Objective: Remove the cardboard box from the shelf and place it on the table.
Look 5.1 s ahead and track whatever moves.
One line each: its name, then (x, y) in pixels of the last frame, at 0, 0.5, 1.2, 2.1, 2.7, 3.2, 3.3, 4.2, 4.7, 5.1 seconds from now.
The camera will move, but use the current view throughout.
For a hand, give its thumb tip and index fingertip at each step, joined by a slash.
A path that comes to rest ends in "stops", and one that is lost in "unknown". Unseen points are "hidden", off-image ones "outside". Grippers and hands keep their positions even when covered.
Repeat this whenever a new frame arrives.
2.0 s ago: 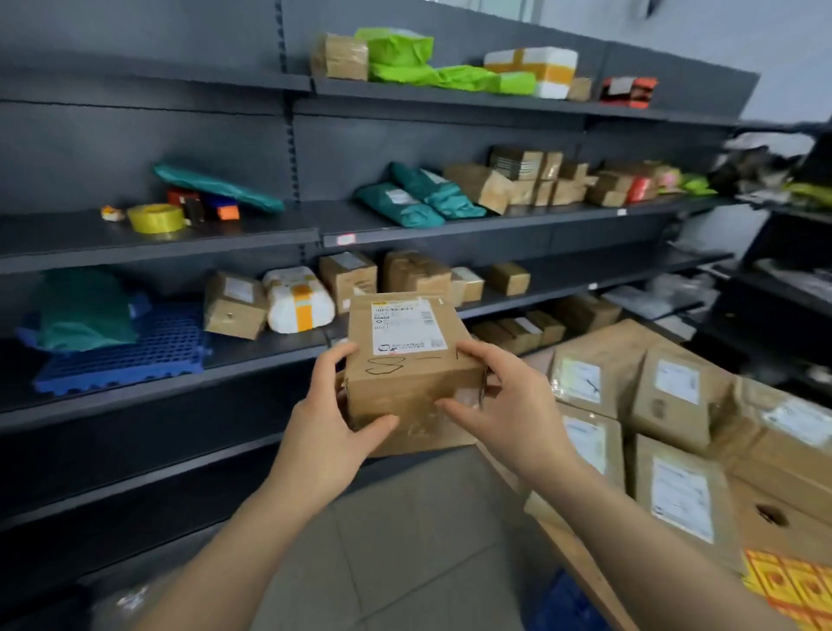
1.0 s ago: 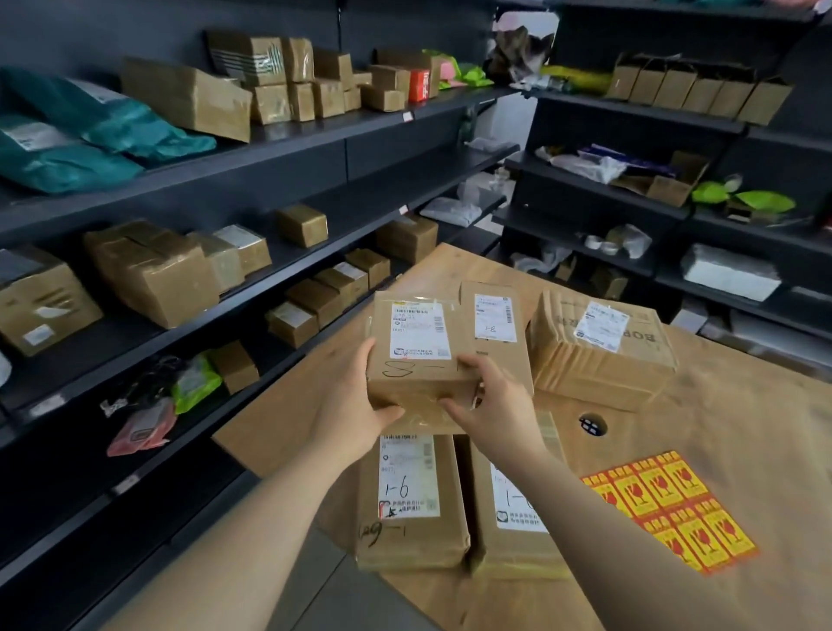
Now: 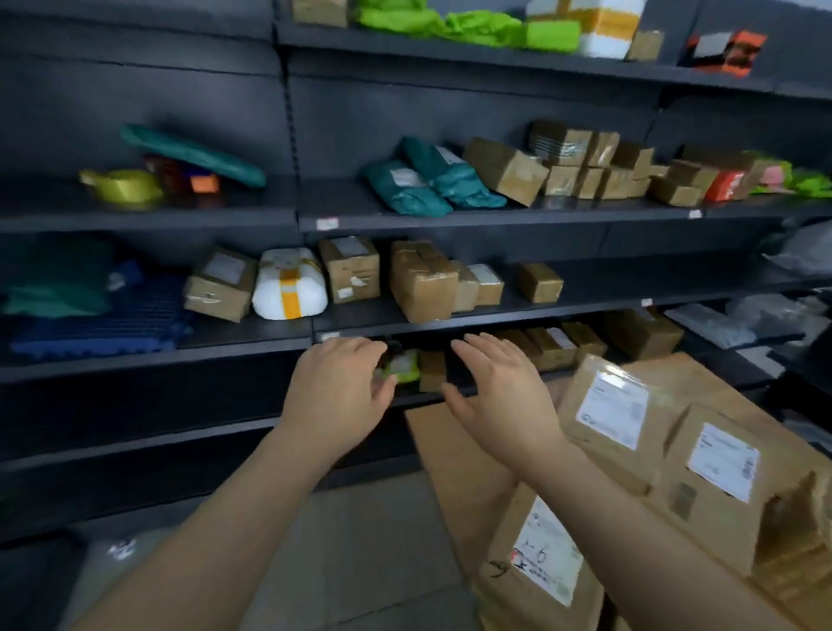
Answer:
large cardboard box with diagonal white label: hidden outside outside outside outside outside outside outside (626, 612) (641, 600)
left hand: (398, 371)/(388, 338) outside outside outside outside outside outside outside/(461, 479) (539, 624)/(531, 491) (549, 621)/(545, 485)
right hand: (443, 385)/(453, 339) outside outside outside outside outside outside outside outside outside

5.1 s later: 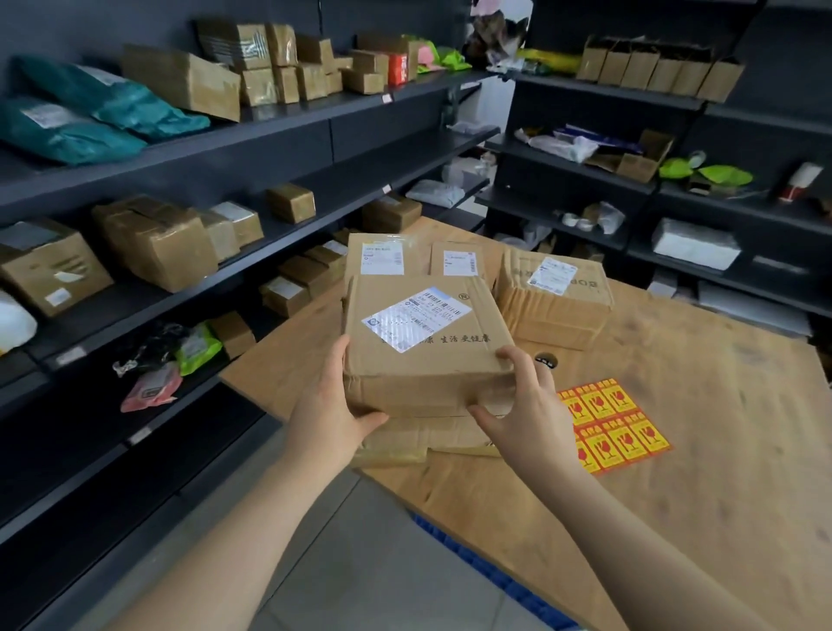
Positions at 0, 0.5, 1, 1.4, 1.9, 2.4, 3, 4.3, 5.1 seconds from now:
large cardboard box with diagonal white label: (424, 358) (518, 326) (530, 259) (493, 247) (488, 245) (493, 251) stops
left hand: (390, 417)/(348, 336) (489, 384)/(441, 304) (501, 286)/(473, 217) (465, 273)/(442, 226) (458, 259)/(439, 231) (367, 277)/(337, 261) unknown
right hand: (472, 406)/(497, 352) (572, 375)/(595, 322) (568, 286)/(597, 244) (526, 270)/(547, 237) (520, 262)/(538, 230) (405, 265)/(399, 237) unknown

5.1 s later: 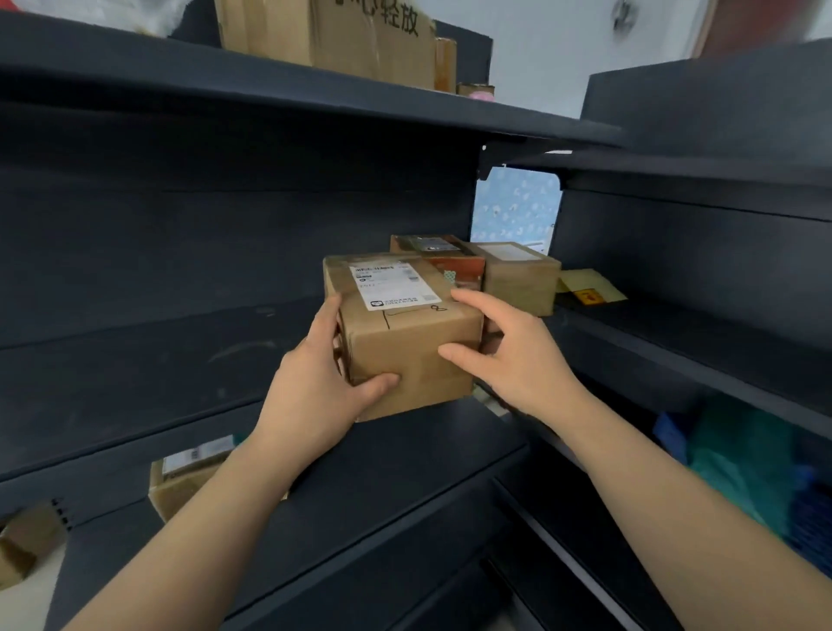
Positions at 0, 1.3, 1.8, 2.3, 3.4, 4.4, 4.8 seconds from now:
orange and brown printed box: (442, 256) (442, 256) (442, 256) (442, 256) (442, 256) (432, 282) (422, 289)

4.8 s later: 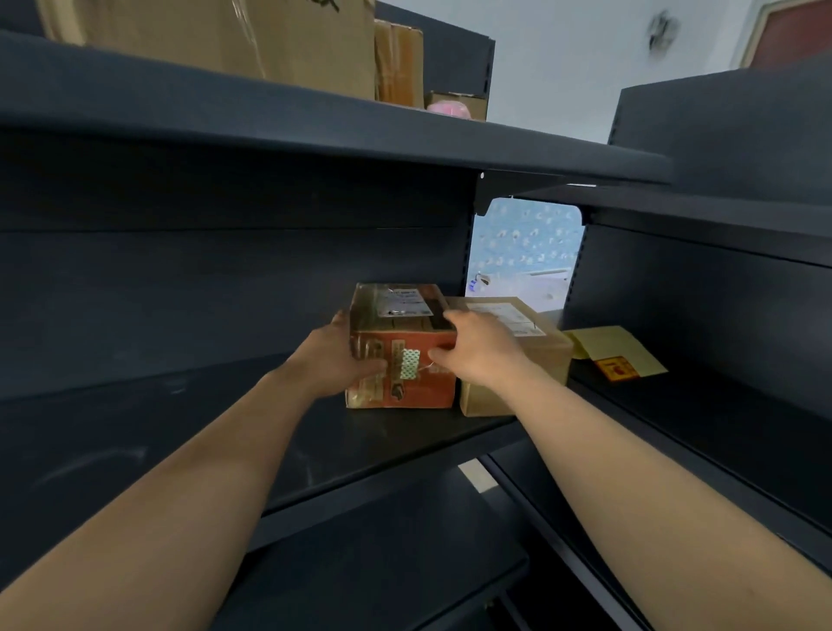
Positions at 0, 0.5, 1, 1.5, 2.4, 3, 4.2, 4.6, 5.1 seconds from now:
orange and brown printed box: (402, 346) (381, 371) outside hidden hidden hidden hidden hidden hidden
left hand: (387, 363)/(364, 321) (361, 383)/(332, 324) outside/(238, 432) unknown
right hand: (428, 349)/(441, 322) (416, 364)/(432, 309) (415, 618)/(483, 477) unknown

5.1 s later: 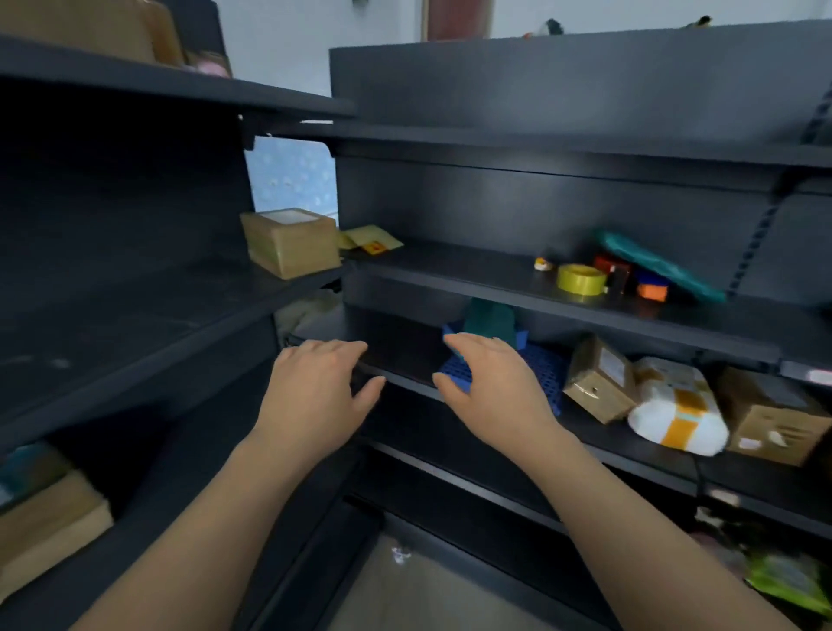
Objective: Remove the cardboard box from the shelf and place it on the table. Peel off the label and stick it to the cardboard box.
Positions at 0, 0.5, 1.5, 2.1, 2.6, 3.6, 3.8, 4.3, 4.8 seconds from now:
small cardboard box with label marked 8: (291, 242) (291, 242) (308, 232) (467, 279) (702, 490) hidden hidden hidden hidden
left hand: (384, 371)/(369, 338) (302, 265)/(281, 252) (309, 246)/(274, 206) (462, 309)/(433, 246) (676, 543)/(647, 408) unknown
right hand: (434, 368)/(443, 325) (350, 258)/(351, 234) (323, 235)/(326, 203) (486, 300)/(499, 254) (725, 555)/(785, 479) unknown

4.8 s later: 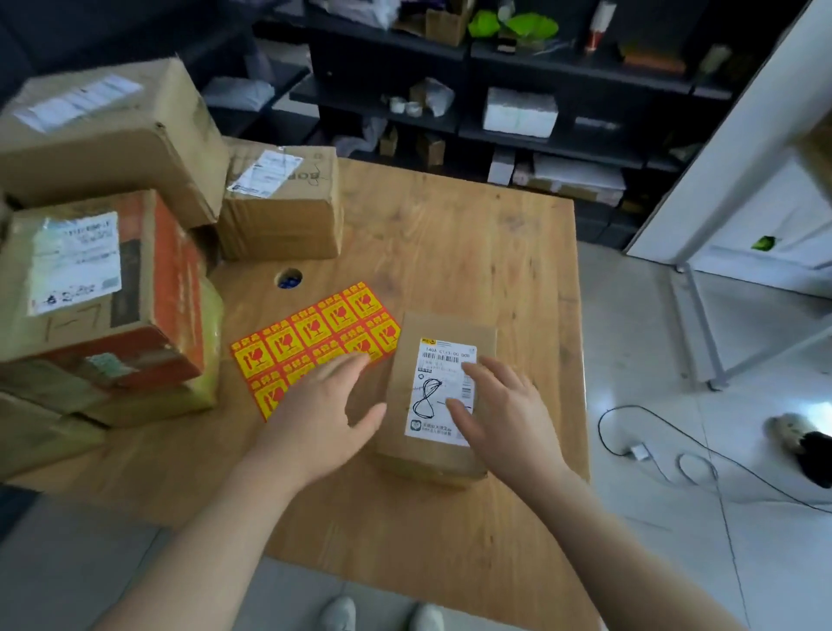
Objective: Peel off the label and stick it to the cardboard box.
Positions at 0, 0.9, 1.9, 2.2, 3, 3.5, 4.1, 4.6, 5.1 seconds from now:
sheet of red and yellow fragile stickers: (312, 343) (341, 376) (397, 350) (394, 372) (413, 415) (417, 415) (414, 410) (420, 413) (382, 413)
single fragile sticker: hidden (362, 300) (407, 250) (444, 309) (439, 343) (438, 346) (424, 344) (439, 333) (438, 314)
left hand: (383, 401)/(368, 346) (346, 318)/(321, 296) (372, 215)/(374, 230) (419, 269)/(421, 287) (437, 301)/(448, 306) (440, 299)/(444, 302) (428, 299)/(437, 307) (409, 297)/(416, 315) (375, 300)/(381, 319)
right hand: (451, 403)/(467, 370) (363, 305)/(363, 281) (409, 227)/(406, 213) (436, 279)/(431, 268) (451, 308)/(443, 308) (438, 293)/(440, 308) (448, 310)/(429, 298) (440, 306)/(437, 303) (464, 313)/(462, 310)

